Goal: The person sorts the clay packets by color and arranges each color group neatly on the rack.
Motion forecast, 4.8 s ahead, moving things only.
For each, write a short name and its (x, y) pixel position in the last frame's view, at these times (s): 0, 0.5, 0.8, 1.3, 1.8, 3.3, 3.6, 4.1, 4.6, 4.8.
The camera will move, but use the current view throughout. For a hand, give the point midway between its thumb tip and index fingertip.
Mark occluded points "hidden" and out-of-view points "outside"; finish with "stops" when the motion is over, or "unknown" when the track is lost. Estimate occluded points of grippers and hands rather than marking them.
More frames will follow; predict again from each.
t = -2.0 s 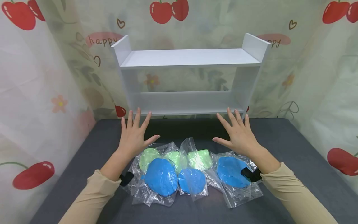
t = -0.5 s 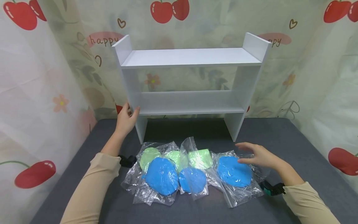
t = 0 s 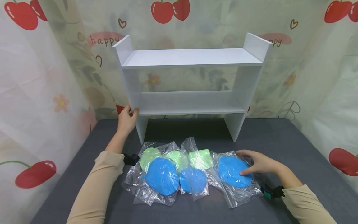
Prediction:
large blue clay packet: (235, 172) (235, 172) (235, 172) (234, 172) (234, 170) (230, 154) (228, 151) (223, 146) (219, 139) (218, 137)
right hand: (236, 161) (235, 162) (235, 162) (234, 162) (234, 160) (233, 148) (232, 145) (227, 141) (225, 136) (224, 134)

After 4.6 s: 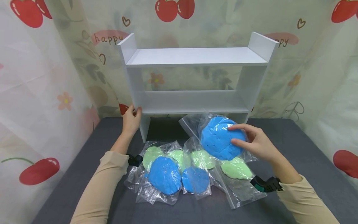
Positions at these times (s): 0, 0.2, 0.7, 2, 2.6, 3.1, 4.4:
large blue clay packet: (223, 139) (222, 137) (219, 131) (202, 94) (192, 76) (180, 58) (158, 55)
right hand: (228, 136) (228, 134) (227, 127) (218, 97) (207, 81) (193, 63) (167, 59)

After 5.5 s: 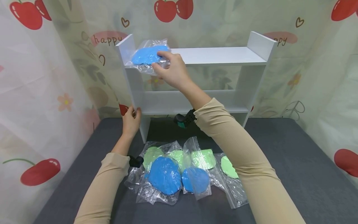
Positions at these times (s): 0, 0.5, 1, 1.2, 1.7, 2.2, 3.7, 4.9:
right hand: (156, 61) (154, 61) (156, 60) (162, 61) (174, 75) (180, 109) (184, 155) (189, 170)

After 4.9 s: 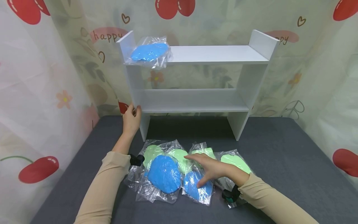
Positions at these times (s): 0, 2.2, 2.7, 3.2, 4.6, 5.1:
small blue clay packet: (197, 184) (197, 167) (196, 165) (195, 157) (201, 117) (200, 101)
right hand: (190, 169) (202, 160) (203, 159) (201, 155) (211, 118) (212, 102)

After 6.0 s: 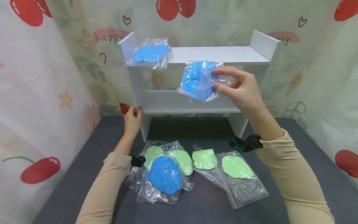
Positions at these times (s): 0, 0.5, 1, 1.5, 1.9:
small blue clay packet: (199, 79) (199, 66) (196, 51) (192, 50) (187, 53)
right hand: (212, 81) (212, 68) (207, 55) (199, 50) (194, 52)

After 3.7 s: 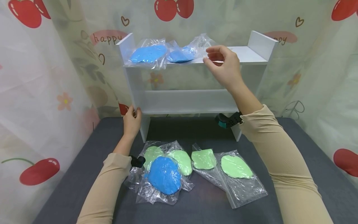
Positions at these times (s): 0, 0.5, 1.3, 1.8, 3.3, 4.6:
right hand: (204, 58) (201, 95) (188, 142) (180, 158) (172, 170) (176, 165)

